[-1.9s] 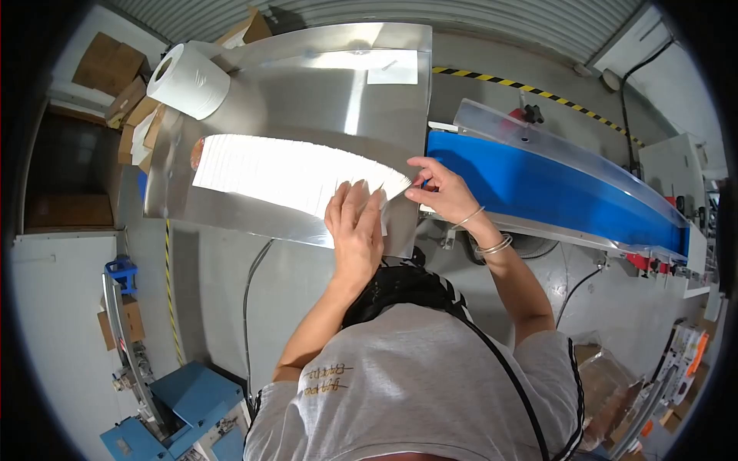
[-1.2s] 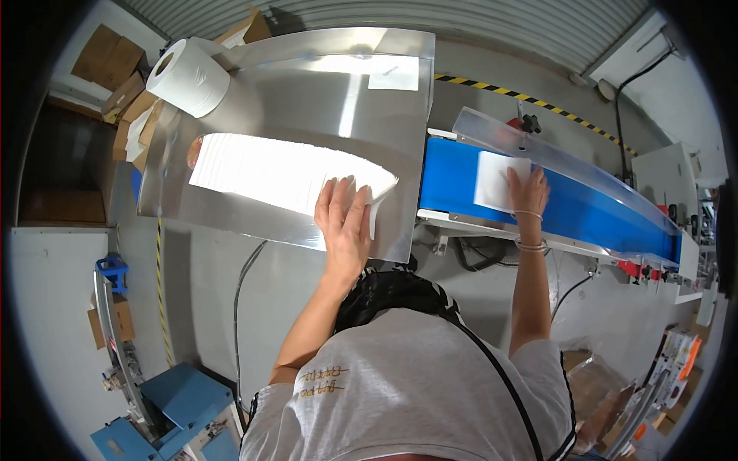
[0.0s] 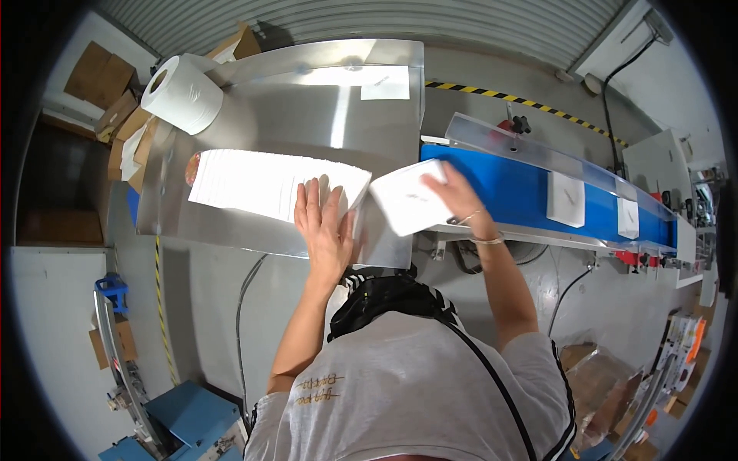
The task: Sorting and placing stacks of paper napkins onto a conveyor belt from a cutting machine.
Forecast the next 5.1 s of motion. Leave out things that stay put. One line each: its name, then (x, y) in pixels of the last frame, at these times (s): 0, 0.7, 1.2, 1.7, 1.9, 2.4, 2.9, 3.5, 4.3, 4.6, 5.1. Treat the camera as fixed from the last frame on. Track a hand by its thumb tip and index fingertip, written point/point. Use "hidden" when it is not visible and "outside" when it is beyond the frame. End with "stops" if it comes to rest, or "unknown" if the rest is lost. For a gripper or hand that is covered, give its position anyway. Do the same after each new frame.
long row of white napkins: (277, 184) (272, 182) (265, 182) (266, 181) (261, 180) (263, 182) (254, 180) (258, 177) (253, 177) stops
small white napkin stack: (409, 198) (609, 201) (609, 201) (609, 201) (609, 201) (609, 201) (609, 201) hidden hidden hidden hidden
small white napkin stack: hidden (380, 197) (569, 199) (569, 199) (569, 199) (569, 199) (569, 199) (569, 199) hidden hidden hidden
small white napkin stack: hidden hidden (345, 189) (473, 174) (490, 175) (490, 175) (490, 175) (490, 175) (490, 175) (490, 175) hidden
small white napkin stack: hidden hidden hidden hidden (264, 171) (405, 175) (601, 185) stops
small white napkin stack: hidden hidden hidden hidden hidden hidden (267, 170) (463, 171) (521, 163) stops
small white napkin stack: hidden hidden hidden hidden hidden hidden hidden hidden (459, 174) (525, 142) (525, 142)
small white napkin stack: hidden hidden hidden hidden hidden hidden hidden hidden hidden (263, 166) (436, 167)
left hand: (350, 213)/(347, 193) (344, 211)/(336, 187) (337, 213)/(341, 198) (322, 207)/(323, 191) (323, 208)/(326, 195) (313, 204)/(311, 185) (316, 210)/(320, 194) (306, 202)/(307, 186) (297, 200)/(298, 182) (297, 201)/(303, 191) (288, 194)/(287, 177)
right hand: (426, 179)/(429, 173) (400, 189)/(400, 173) (400, 204)/(400, 170) (480, 164)/(496, 170) (429, 187)/(438, 159) (430, 167)/(437, 173) (392, 191)/(392, 163) (481, 164)/(499, 158) (485, 167)/(501, 163) (342, 190)/(336, 163) (467, 159)/(476, 165)

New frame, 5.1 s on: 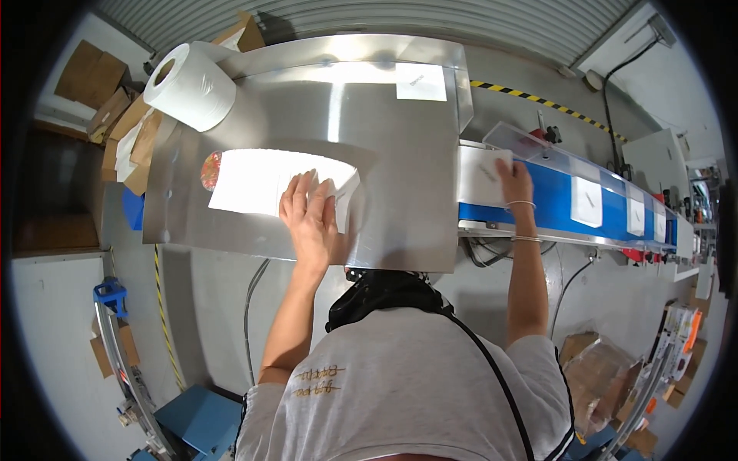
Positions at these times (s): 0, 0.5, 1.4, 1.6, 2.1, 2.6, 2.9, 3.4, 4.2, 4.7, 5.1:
long row of white napkins: (283, 183) (279, 180) (266, 183) (272, 183) (264, 183) (266, 182) (259, 182) (263, 180) (257, 183) stops
small white napkin stack: (484, 176) (601, 196) (601, 196) (601, 196) (601, 196) (601, 196) (601, 196) hidden hidden hidden hidden
small white napkin stack: hidden (368, 184) (526, 172) (526, 172) (526, 172) (526, 172) (526, 172) (526, 172) hidden hidden hidden
small white napkin stack: hidden hidden (360, 182) (419, 177) (615, 215) (615, 215) (615, 215) (615, 215) (615, 215) (615, 215) hidden
small white napkin stack: hidden hidden hidden hidden (310, 183) (474, 179) (610, 198) stops
small white napkin stack: hidden hidden hidden hidden hidden hidden (271, 202) (477, 179) (541, 185) stops
small white napkin stack: hidden hidden hidden hidden hidden hidden hidden hidden (404, 175) (557, 185) (557, 185)
small white napkin stack: hidden hidden hidden hidden hidden hidden hidden hidden hidden (243, 180) (381, 177)
left hand: (327, 201)/(327, 184) (333, 204)/(324, 179) (321, 203)/(306, 178) (306, 202)/(305, 183) (314, 205)/(317, 192) (299, 197)/(298, 180) (303, 203)/(307, 190) (290, 195)/(288, 178) (277, 193)/(272, 177) (285, 197)/(284, 186) (267, 196)/(263, 179)
right hand: (496, 163)/(504, 168) (369, 193)/(369, 173) (377, 184)/(378, 174) (437, 172)/(442, 170) (373, 192)/(371, 162) (495, 179)/(500, 163) (360, 196)/(354, 166) (491, 174)/(506, 156) (447, 163)/(442, 160) (335, 190)/(334, 162) (425, 164)/(430, 164)

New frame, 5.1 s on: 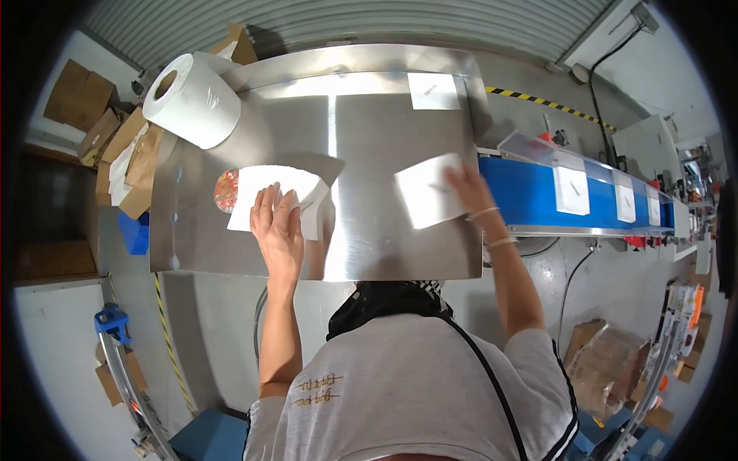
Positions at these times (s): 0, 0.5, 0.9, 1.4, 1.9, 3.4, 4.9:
long row of white napkins: (278, 198) (257, 204) (265, 205) (242, 203) (261, 178) (221, 182) (511, 223)
small white napkin stack: (431, 191) (624, 203) (624, 203) (624, 203) (624, 203) hidden hidden
small white napkin stack: hidden (319, 192) (433, 185) (551, 189) (551, 189) (551, 189) hidden
small white napkin stack: hidden hidden hidden (298, 195) (471, 181) (619, 201) hidden
small white napkin stack: hidden hidden hidden hidden hidden (301, 191) (651, 216)
left hand: (294, 212)/(290, 194) (303, 212)/(304, 201) (284, 207)/(282, 187) (292, 206)/(296, 193) (278, 203)/(276, 185) (276, 211)/(272, 194) (413, 246)/(421, 229)
right hand: (446, 173)/(449, 172) (345, 200)/(340, 174) (449, 171)/(451, 166) (354, 196)/(351, 167) (488, 181)/(489, 169) (312, 196)/(304, 170) (453, 238)/(452, 203)

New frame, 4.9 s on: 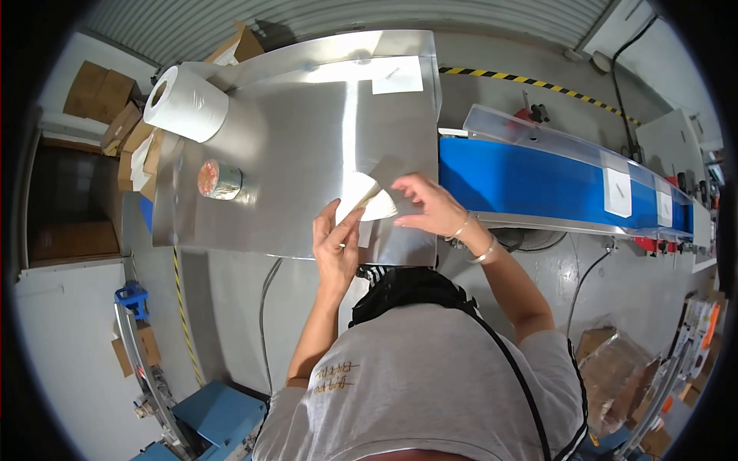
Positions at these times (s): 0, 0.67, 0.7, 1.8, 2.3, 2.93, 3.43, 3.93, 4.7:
long row of white napkins: (355, 196) (506, 216) (522, 219) (691, 336) (691, 336) (691, 336) hidden hidden hidden
small white napkin stack: (379, 207) (570, 180) (577, 182) (664, 211) (664, 211) hidden hidden hidden hidden
left hand: (355, 228)/(360, 211) (356, 218)/(354, 205) (363, 218)/(362, 205) (458, 209)/(459, 198) (482, 289)/(487, 286) (349, 431)/(348, 430) (287, 439)/(294, 431) (244, 445)/(256, 440) outside
right hand: (400, 221)/(398, 185) (582, 169)/(588, 167) (587, 171)/(596, 170) (620, 195)/(623, 197) (461, 278)/(460, 280) (376, 192)/(379, 197) (389, 345)/(390, 345) (328, 375)/(329, 374) outside

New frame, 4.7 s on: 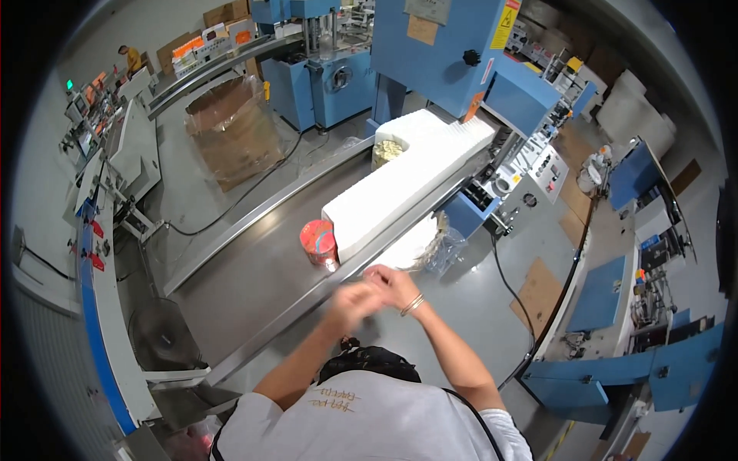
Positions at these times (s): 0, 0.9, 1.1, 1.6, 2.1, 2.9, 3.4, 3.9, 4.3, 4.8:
long row of white napkins: (386, 196) (386, 196) (386, 196) (386, 196) (382, 195) (410, 182) (409, 179) (407, 179) (400, 179) (392, 187)
red can: (319, 242) (301, 262) (306, 250) (291, 245) (256, 238) stops
left hand: (380, 304)/(384, 307) (299, 269)/(280, 260) (315, 268)/(283, 248) (302, 252)/(279, 227) (354, 260)/(331, 236) (342, 255)/(310, 244) (340, 256)/(305, 246) (341, 257)/(307, 245) (315, 246)/(311, 241) (334, 233)/(311, 240)
right hand: (371, 279)/(368, 273) (357, 167)/(357, 158) (344, 168)/(346, 161) (337, 263)/(331, 255) (379, 268)/(369, 259) (457, 173)/(463, 156) (458, 171)/(458, 157) (455, 173)/(454, 161) (444, 160)/(449, 162) (437, 172)/(438, 173)

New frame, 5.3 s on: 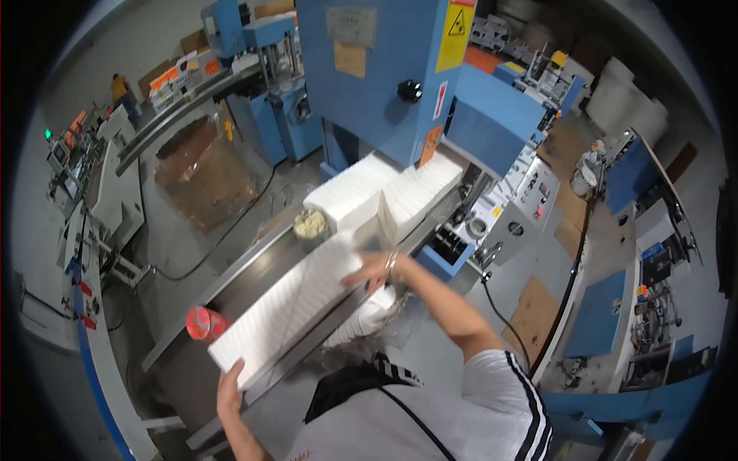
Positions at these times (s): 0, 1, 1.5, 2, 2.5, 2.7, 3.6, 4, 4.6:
long row of white napkins: (288, 311) (251, 325) (263, 313) (263, 310) (260, 317) (261, 319) (248, 330) (231, 362) (211, 376)
red can: (206, 324) (206, 324) (191, 321) (344, 230) (346, 259) (342, 257) (382, 231) stops
left hand: (239, 363)/(235, 354) (222, 372)/(214, 367) (221, 373)/(213, 369) (204, 386)/(203, 380) (198, 389)/(201, 385) (197, 389)/(202, 386) (211, 374)/(210, 371) (175, 396)/(189, 395) (188, 410)/(191, 401)
right hand: (343, 284)/(357, 253) (254, 295)/(254, 253) (196, 335)/(187, 300) (333, 242)/(349, 205) (347, 267)/(350, 230) (344, 268)/(345, 233) (289, 265)/(318, 253) (288, 274)/(303, 288) (240, 332)/(252, 311)

